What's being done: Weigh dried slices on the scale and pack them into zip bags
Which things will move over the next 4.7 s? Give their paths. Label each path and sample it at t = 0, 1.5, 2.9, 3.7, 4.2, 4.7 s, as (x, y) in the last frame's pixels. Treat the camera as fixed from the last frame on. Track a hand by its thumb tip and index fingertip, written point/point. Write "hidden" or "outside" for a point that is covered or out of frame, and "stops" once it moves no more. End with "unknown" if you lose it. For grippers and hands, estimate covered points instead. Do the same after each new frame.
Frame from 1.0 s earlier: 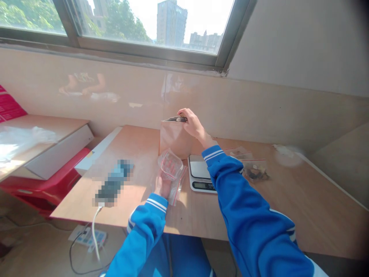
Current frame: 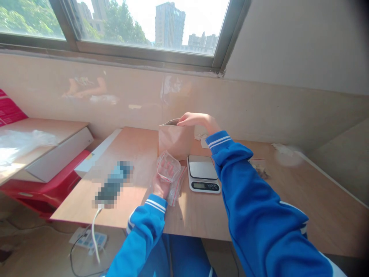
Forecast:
clear zip bag with red seal: (168, 171) (175, 170) (174, 182) (176, 183) (169, 179) (167, 179)
clear zip bag for dried slices: (259, 167) (259, 167) (259, 167) (259, 167) (255, 167) (262, 176)
left hand: (163, 166)/(165, 160) (169, 171)/(165, 166) (165, 180)/(162, 170) (168, 170)/(166, 176) (180, 178)/(179, 171) (177, 174)/(176, 167)
right hand: (179, 126)/(183, 129) (204, 192)/(202, 187) (209, 187)/(207, 186) (216, 173)/(211, 175) (244, 174)/(253, 167) (267, 181)/(261, 176)

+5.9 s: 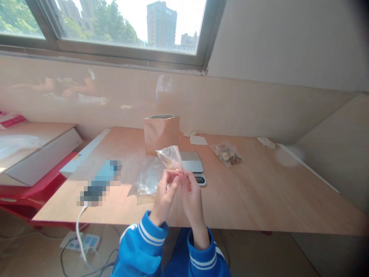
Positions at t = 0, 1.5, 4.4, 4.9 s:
clear zip bag for dried slices: (171, 160) (175, 179) (154, 174) (154, 173)
left hand: (177, 176)/(180, 177) (170, 172)/(173, 168) (150, 164)/(154, 166) (152, 166)/(154, 166)
right hand: (181, 174)/(176, 171) (181, 167)/(180, 180) (163, 108)/(163, 108) (158, 110)/(159, 109)

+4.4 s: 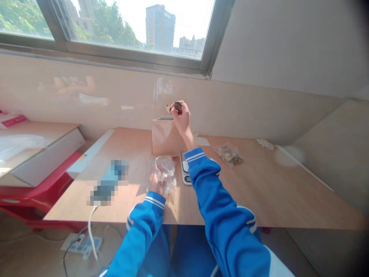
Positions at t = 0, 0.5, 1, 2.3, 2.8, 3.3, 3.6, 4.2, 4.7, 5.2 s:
clear zip bag for dried slices: (165, 174) (164, 172) (165, 173) (167, 172) (162, 172) (163, 171) (165, 171) (176, 167) (187, 173) (166, 165)
handful of dried slices: hidden hidden hidden (168, 173) (170, 141) (171, 113) (172, 118) hidden hidden hidden
left hand: (158, 164)/(161, 166) (159, 166)/(161, 166) (158, 165)/(162, 166) (158, 166)/(158, 162) (154, 163)/(158, 159) (155, 164)/(160, 161) (156, 163)/(161, 162) (169, 166)/(168, 163) (163, 159)/(170, 158) (159, 152)/(157, 152)
right hand: (173, 110)/(172, 110) (166, 111)/(166, 111) (159, 120)/(163, 124) (166, 184)/(171, 180) (171, 142)/(168, 137) (176, 119)/(170, 114) (177, 119)/(171, 116) (180, 152)/(177, 158) (185, 152)/(185, 157) (189, 148)/(179, 155)

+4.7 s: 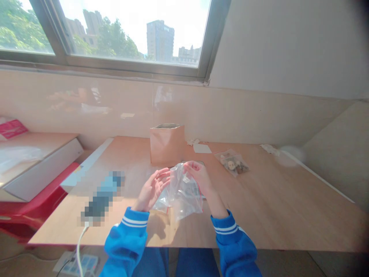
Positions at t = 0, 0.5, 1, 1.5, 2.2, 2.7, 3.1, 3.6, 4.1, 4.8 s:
clear zip bag for dried slices: (183, 191) (159, 182) (160, 194) (160, 194) (160, 194) (160, 194) (160, 194) (160, 194) (160, 194) hidden
clear zip bag for dried slices: (234, 163) (234, 163) (234, 163) (240, 176) (180, 181) (178, 186) (184, 201) (198, 201) (183, 199) (166, 182)
left hand: (160, 170)/(168, 169) (155, 163)/(154, 162) (166, 178)/(162, 168) (170, 187)/(165, 174) (194, 202)/(188, 204) (183, 193)/(186, 201) (185, 196)/(180, 214) (172, 195)/(170, 213) (168, 184)/(180, 180) (157, 172)/(165, 175)
right hand: (183, 163)/(183, 168) (188, 158)/(178, 166) (230, 170)/(236, 166) (255, 180)/(253, 180) (186, 192)/(186, 194) (182, 200)/(181, 203) (184, 202)/(185, 208) (224, 190)/(219, 192) (203, 190)/(204, 189) (169, 180)/(170, 175)

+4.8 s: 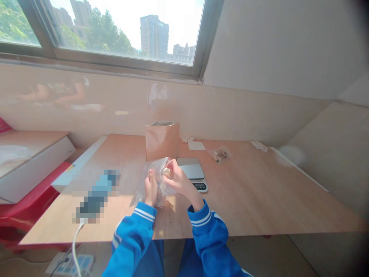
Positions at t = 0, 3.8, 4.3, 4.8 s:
handful of dried slices: (167, 172) (165, 120) hidden hidden
right hand: (164, 176)/(166, 171) (165, 124)/(165, 121) (160, 132)/(162, 130) unknown

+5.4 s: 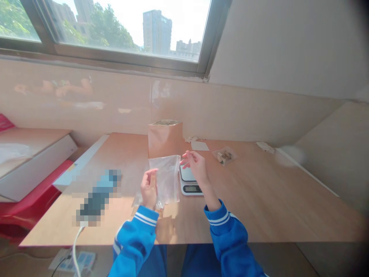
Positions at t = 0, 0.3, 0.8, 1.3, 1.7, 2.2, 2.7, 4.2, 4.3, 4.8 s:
clear zip bag for dried slices: (165, 178) (161, 180) (158, 180) (158, 183) (148, 188) stops
clear zip bag for dried slices: (225, 155) (225, 155) (225, 156) (227, 156) (211, 181) (187, 175) (180, 178) (183, 187) (179, 184) (169, 181)
left hand: (155, 172)/(157, 172) (152, 168)/(153, 167) (155, 171)/(148, 161) (163, 180)/(161, 174) (162, 177)/(163, 175) (179, 183)/(178, 185) (181, 187)/(178, 194) (170, 180)/(180, 178) (164, 173)/(175, 173) (161, 175)/(167, 184)
right hand: (187, 152)/(182, 158) (171, 179)/(173, 175) (221, 163)/(227, 157) (233, 161)/(233, 162) (231, 168)/(223, 178) (184, 184)/(185, 185) (185, 187)/(180, 191) (201, 183)/(203, 186) (199, 182)/(204, 181) (164, 177)/(170, 184)

